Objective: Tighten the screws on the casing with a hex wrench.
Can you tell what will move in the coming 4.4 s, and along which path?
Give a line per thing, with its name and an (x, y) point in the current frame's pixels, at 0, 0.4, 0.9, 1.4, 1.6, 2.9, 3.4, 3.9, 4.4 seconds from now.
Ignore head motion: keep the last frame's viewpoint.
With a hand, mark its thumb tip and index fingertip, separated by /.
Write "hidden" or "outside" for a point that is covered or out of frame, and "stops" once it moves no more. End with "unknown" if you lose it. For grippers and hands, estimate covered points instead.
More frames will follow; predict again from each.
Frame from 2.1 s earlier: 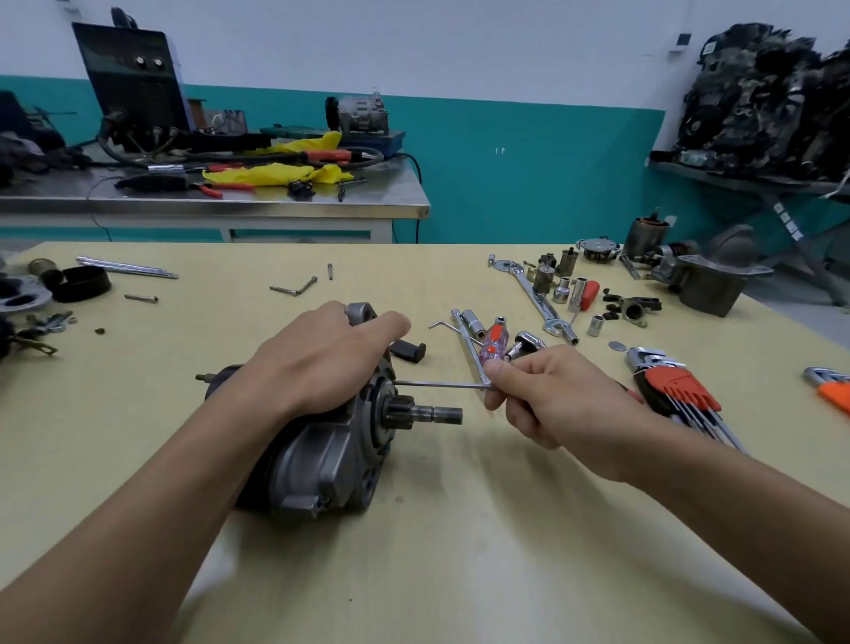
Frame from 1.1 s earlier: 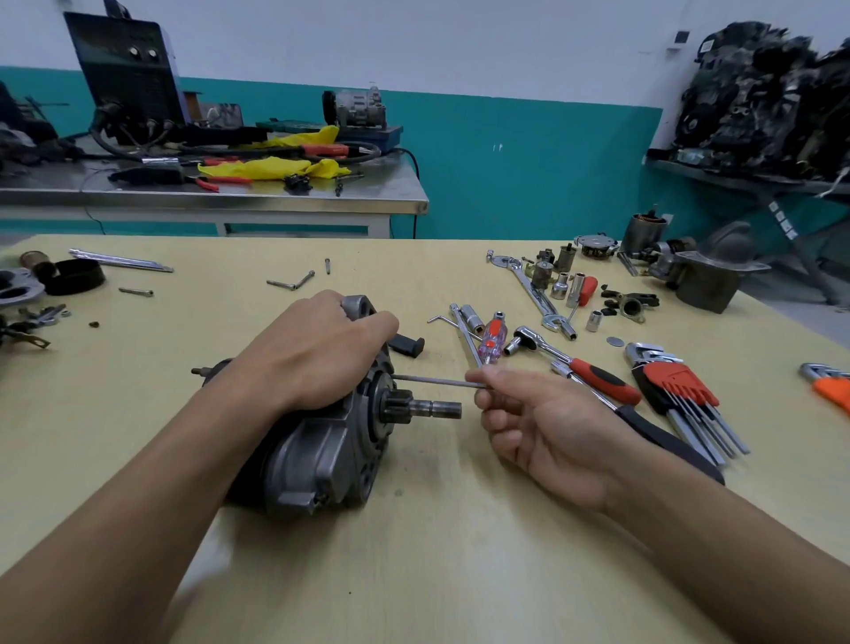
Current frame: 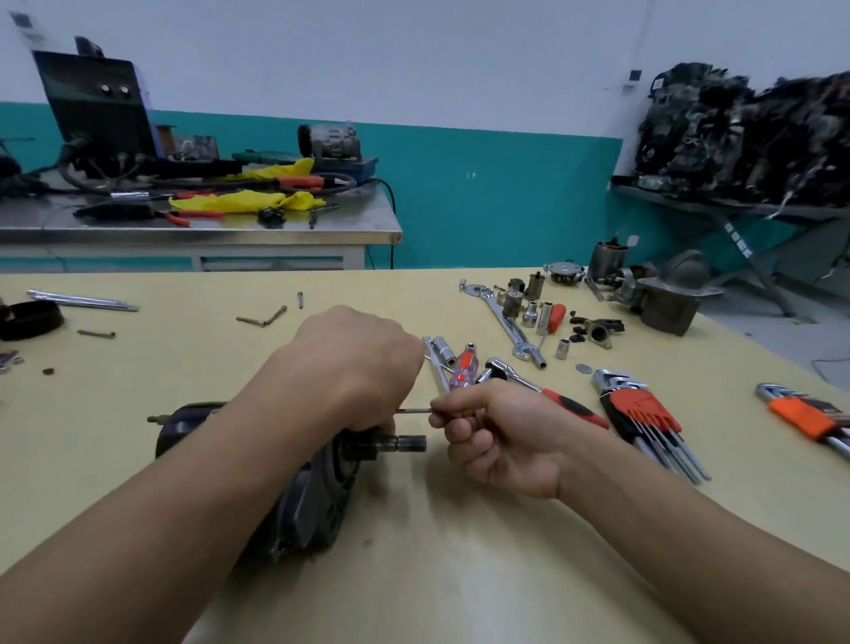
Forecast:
left hand: (397, 419)/(390, 393) (391, 411)/(385, 392) (398, 406)/(377, 379) (400, 403)/(387, 382) (398, 402)/(387, 383) (395, 398)/(381, 386) stops
right hand: (428, 410)/(438, 424) (444, 416)/(446, 409) (439, 388)/(458, 434) (450, 429)/(446, 402) (439, 377)/(454, 419) (441, 389)/(459, 420) (443, 371)/(458, 423) (446, 401)/(471, 399) (441, 402)/(454, 405)

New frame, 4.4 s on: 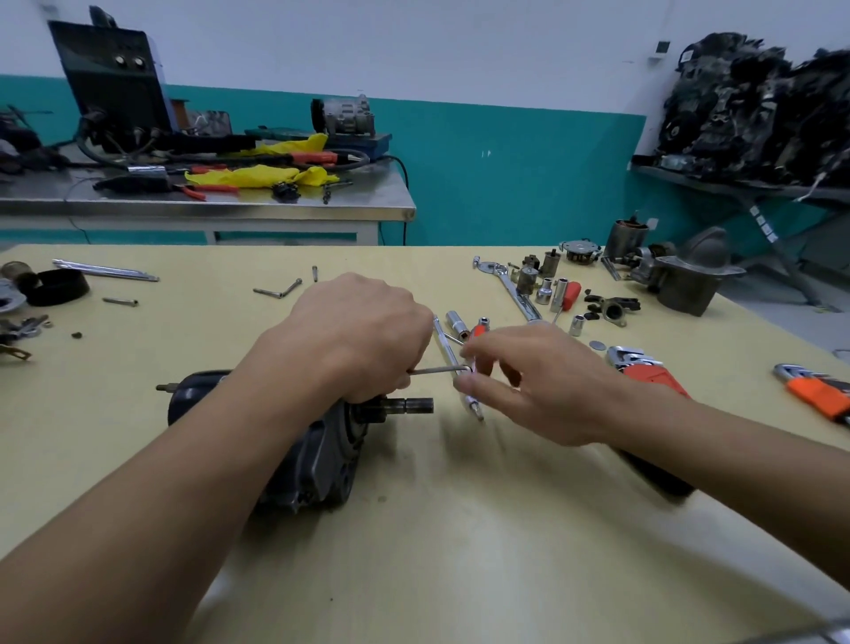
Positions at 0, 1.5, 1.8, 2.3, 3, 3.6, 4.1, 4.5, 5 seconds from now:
right hand: (455, 369)/(467, 375) (452, 366)/(478, 383) (442, 369)/(464, 394) (437, 365)/(458, 392) (435, 340)/(468, 369) (455, 368)/(475, 357) (441, 355)/(466, 406) (445, 395)/(458, 380) (445, 340)/(453, 373)

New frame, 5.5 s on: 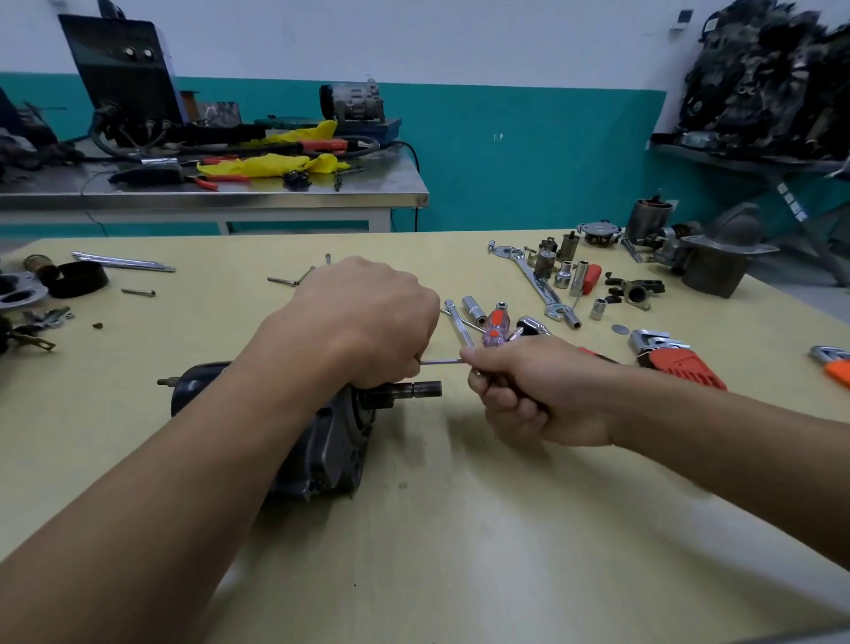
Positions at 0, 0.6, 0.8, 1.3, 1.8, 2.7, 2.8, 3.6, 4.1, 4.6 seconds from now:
right hand: (458, 345)/(477, 389) (462, 330)/(473, 382) (466, 376)/(463, 350) (454, 354)/(472, 388) (458, 340)/(471, 384) (445, 344)/(467, 390) (448, 344)/(468, 385) (451, 321)/(457, 365) (452, 361)/(476, 356) (450, 342)/(470, 387)

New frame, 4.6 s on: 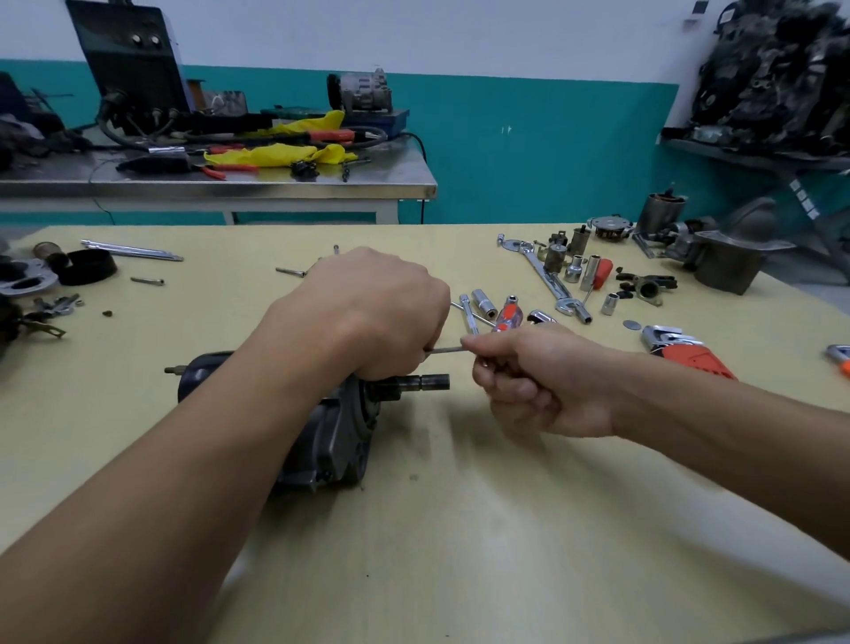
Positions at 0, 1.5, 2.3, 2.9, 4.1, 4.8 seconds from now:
black and grey starter motor: (303, 405) (299, 403) (304, 398) (301, 395) (307, 389) (308, 387)
thicker silver hex key: (449, 349) (450, 364) (453, 370) stops
thin silver hex key: (478, 317) (478, 317) (478, 317) (455, 308) (443, 381) (440, 389)
left hand: (421, 334)/(413, 339) (403, 312)/(402, 319) (420, 254)/(392, 231) (378, 306)/(351, 347) (411, 336)/(423, 352) (409, 354)/(423, 352)
right hand: (462, 335)/(482, 380) (569, 329)/(584, 340) (591, 340)/(595, 333) (463, 296)/(463, 298) (477, 357)/(488, 368) (481, 370)/(483, 373)

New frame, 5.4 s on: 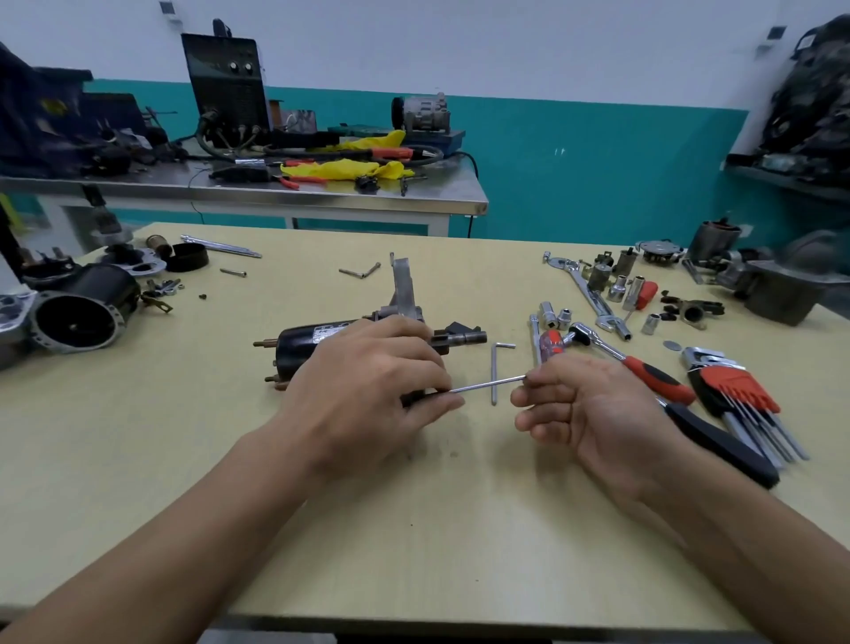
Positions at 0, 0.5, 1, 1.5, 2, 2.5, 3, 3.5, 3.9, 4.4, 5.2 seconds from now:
thin silver hex key: (489, 384) (495, 390) (495, 388) (490, 391) (490, 401) (497, 391) (494, 381) (494, 390) (497, 394) (495, 399) (464, 433)
left hand: (458, 399)/(441, 395) (450, 401)/(439, 399) (450, 399)/(439, 401) (450, 404)/(436, 403) (448, 400)/(431, 405) (453, 399)/(438, 404) (450, 395)/(436, 402) (449, 392)/(438, 403) (453, 397)/(439, 400) (451, 395)/(434, 404) (446, 424)/(432, 395)
right hand: (521, 375)/(522, 385) (526, 352)/(533, 408) (534, 379)/(544, 417) (527, 375)/(559, 430) (534, 384)/(531, 423) (525, 342)/(528, 400) (529, 368)/(565, 407) (536, 411)/(541, 383) (523, 347)/(549, 416) (539, 390)/(550, 385) (501, 410)/(524, 471)

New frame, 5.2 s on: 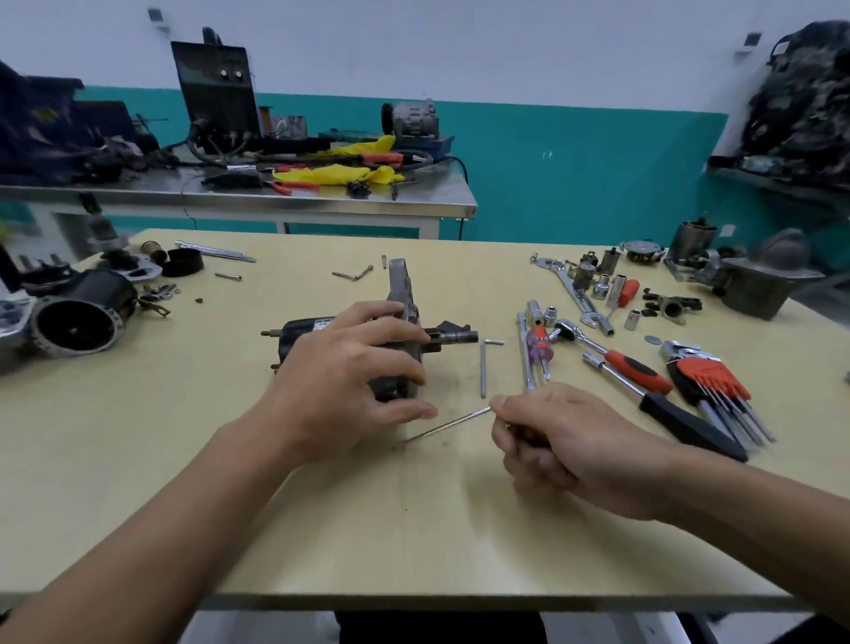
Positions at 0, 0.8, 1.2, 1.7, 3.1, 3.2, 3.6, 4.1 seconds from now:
black and grey starter motor: (372, 345) (374, 345) (373, 345) (373, 345) (373, 342) (373, 342) (371, 344) (400, 344)
thin silver hex key: (454, 422) (475, 383) (472, 383) (471, 381) (451, 393) (452, 395) (500, 360) (505, 387)
left hand: (437, 415)/(424, 388) (427, 399)/(418, 373) (425, 396)/(418, 382) (421, 389)/(419, 383) (428, 381)/(427, 384) (427, 383)/(426, 384) (418, 397)/(393, 316) (403, 388)/(399, 332)
right hand: (488, 401)/(510, 455) (530, 378)/(514, 416) (520, 374)/(507, 412) (519, 371)/(498, 394) (461, 392)/(474, 422) (462, 393)/(475, 418) (513, 359)/(514, 385) (513, 381)/(510, 377)

